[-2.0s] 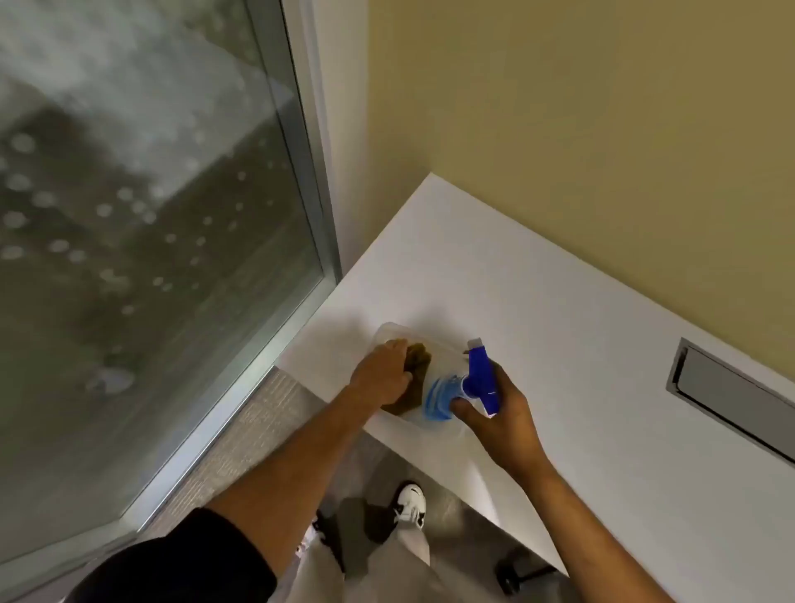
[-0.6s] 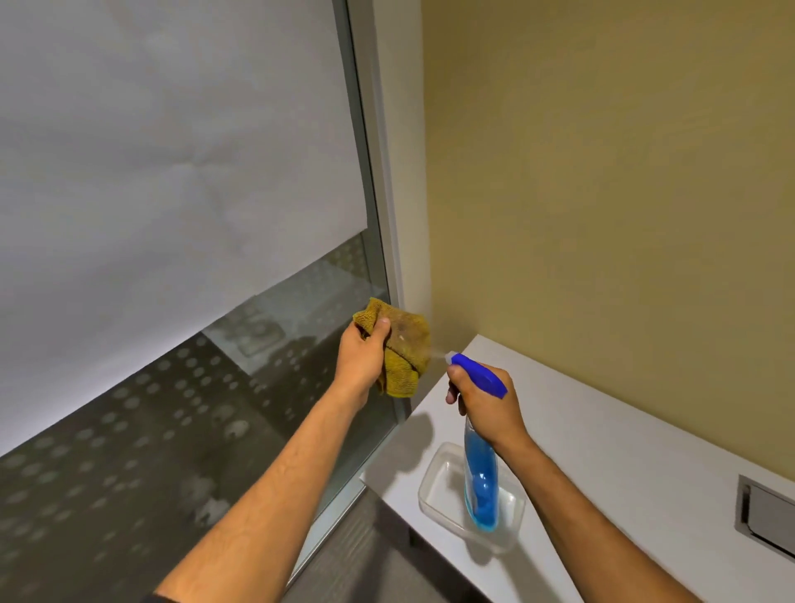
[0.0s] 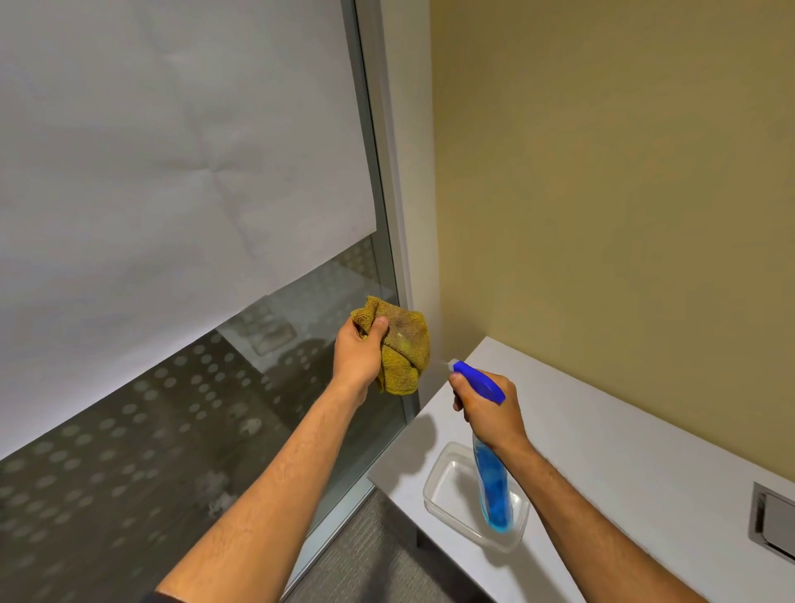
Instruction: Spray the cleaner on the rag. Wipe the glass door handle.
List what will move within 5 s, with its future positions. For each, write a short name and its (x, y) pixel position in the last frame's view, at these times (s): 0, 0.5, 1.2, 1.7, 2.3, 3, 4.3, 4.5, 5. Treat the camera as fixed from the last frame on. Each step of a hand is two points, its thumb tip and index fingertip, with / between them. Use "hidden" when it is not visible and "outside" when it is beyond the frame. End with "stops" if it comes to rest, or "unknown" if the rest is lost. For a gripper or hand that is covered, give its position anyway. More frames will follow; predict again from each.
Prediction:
yellow rag: (399, 344) (418, 398) (392, 449) (160, 584) outside outside outside outside outside
blue spray bottle: (487, 450) (485, 459) (482, 487) outside hidden hidden hidden hidden hidden
left hand: (379, 317)/(384, 316) (405, 373)/(406, 370) (376, 425)/(380, 421) (146, 543)/(154, 535) outside outside outside outside outside
right hand: (454, 376)/(453, 386) (457, 428)/(465, 416) (462, 485)/(487, 440) (177, 565)/(205, 509) outside outside outside outside outside

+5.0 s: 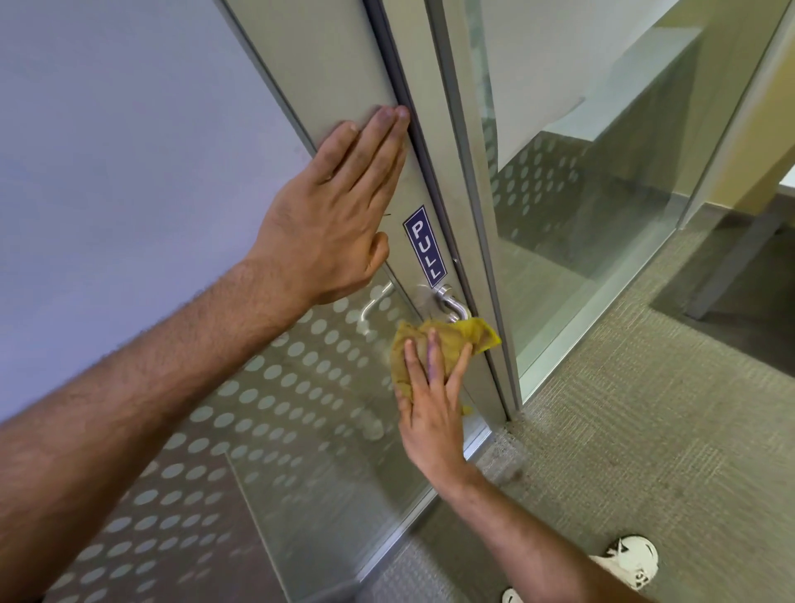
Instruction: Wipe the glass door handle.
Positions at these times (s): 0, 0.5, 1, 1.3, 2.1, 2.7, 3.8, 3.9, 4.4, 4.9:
yellow rag: (439, 351) (454, 316) (456, 328) (450, 342) (461, 352) (443, 347) (452, 311) (438, 327) (441, 315) (444, 371)
left hand: (390, 219)/(401, 113) (390, 218)/(401, 115) (409, 258)/(415, 162) (414, 259)/(416, 165) (413, 268)/(410, 168) (416, 268)/(412, 167) (409, 263)/(416, 161) (410, 264)/(415, 163) stops
right hand: (390, 390)/(410, 339) (433, 339)/(465, 299) (431, 361)/(440, 314) (480, 328)/(458, 320) (436, 353)/(451, 344) (423, 381)/(441, 348) (421, 359)/(420, 321) (413, 385)/(405, 346) (417, 360)/(415, 329) (472, 359)/(461, 347)

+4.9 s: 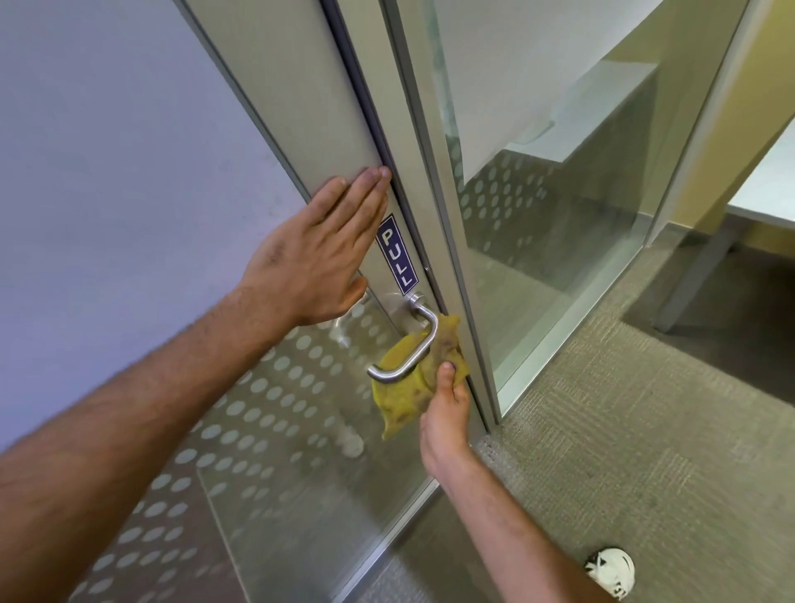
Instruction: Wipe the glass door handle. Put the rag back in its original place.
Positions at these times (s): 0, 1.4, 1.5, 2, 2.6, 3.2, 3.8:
yellow rag: (415, 375) outside outside outside outside outside outside
left hand: (374, 269)/(381, 176) outside outside outside outside outside outside
right hand: (442, 363)/(431, 351) outside outside outside outside outside outside

